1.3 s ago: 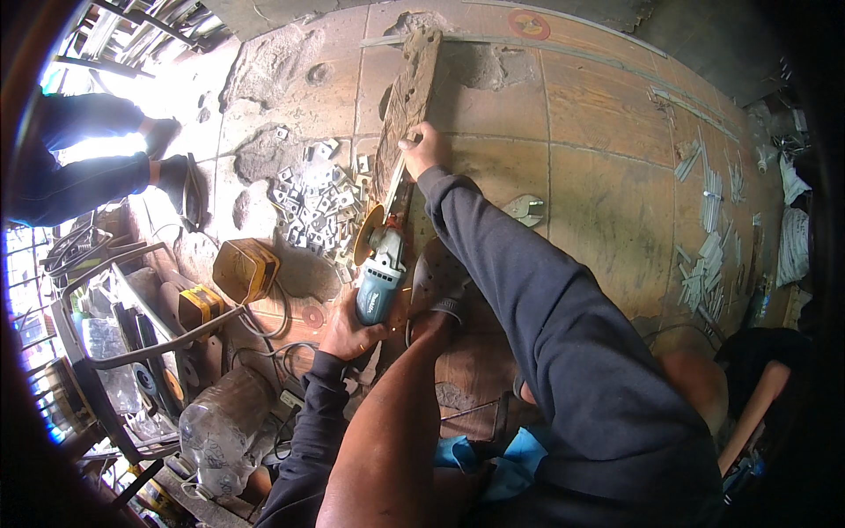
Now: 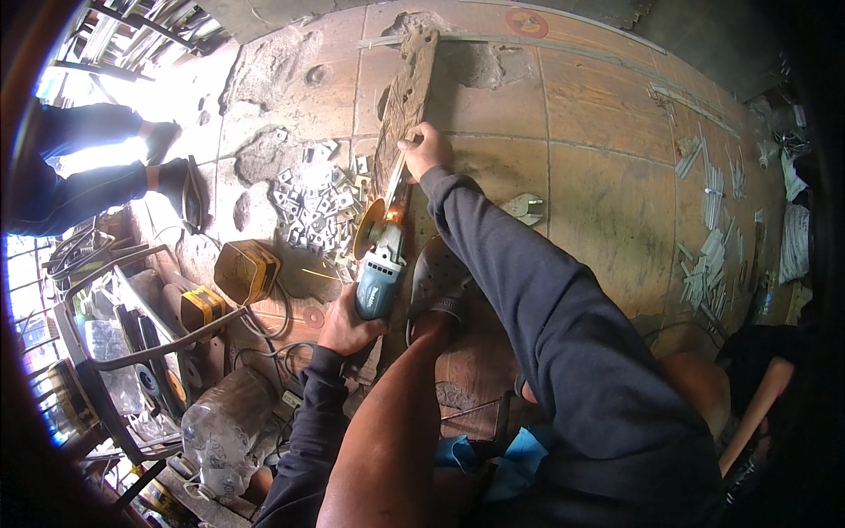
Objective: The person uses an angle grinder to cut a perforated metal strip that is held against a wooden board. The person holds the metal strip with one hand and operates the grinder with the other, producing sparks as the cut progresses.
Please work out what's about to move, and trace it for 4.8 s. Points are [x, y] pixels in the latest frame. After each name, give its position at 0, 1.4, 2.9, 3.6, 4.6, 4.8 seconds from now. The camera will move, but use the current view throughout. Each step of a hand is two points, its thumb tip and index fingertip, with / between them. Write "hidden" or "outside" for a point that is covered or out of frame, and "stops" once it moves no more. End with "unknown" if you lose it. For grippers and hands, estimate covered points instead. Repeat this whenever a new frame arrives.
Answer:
teal angle grinder: [380, 269] [381, 264] [381, 261] [381, 259] [383, 254] [384, 250]
left hand: [384, 324]/[369, 288] [385, 320]/[370, 287] [387, 317]/[373, 282] [385, 316]/[372, 281] [386, 311]/[373, 279] [388, 306]/[374, 277]

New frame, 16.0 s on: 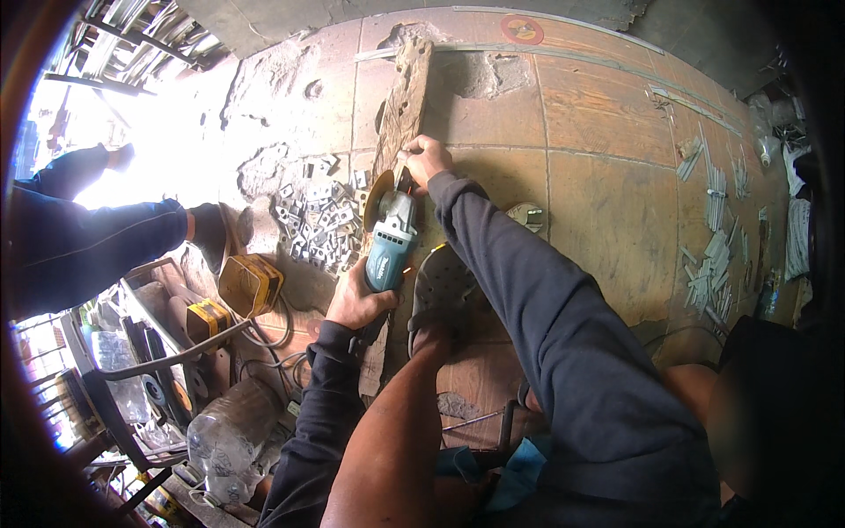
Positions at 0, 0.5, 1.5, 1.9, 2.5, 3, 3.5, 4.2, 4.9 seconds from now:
teal angle grinder: [389, 238] [389, 239] [390, 243] [375, 244] [309, 283] [303, 295] [334, 300] [384, 278] [390, 266]
perforated metal strip: [401, 181] [402, 182] [401, 185] [400, 183] [385, 244] [385, 242] [393, 237] [402, 208] [404, 200]
left hand: [394, 299]/[384, 262] [394, 301]/[384, 265] [394, 301]/[382, 267] [387, 304]/[374, 268] [340, 340]/[328, 309] [337, 348]/[327, 320] [363, 356]/[349, 320] [390, 337]/[370, 307] [397, 322]/[374, 293]
right hand: [396, 154]/[403, 152] [396, 154]/[404, 154] [394, 153]/[401, 155] [400, 158]/[404, 153] [428, 199]/[438, 205] [412, 159]/[413, 158] [424, 168]/[411, 156] stops

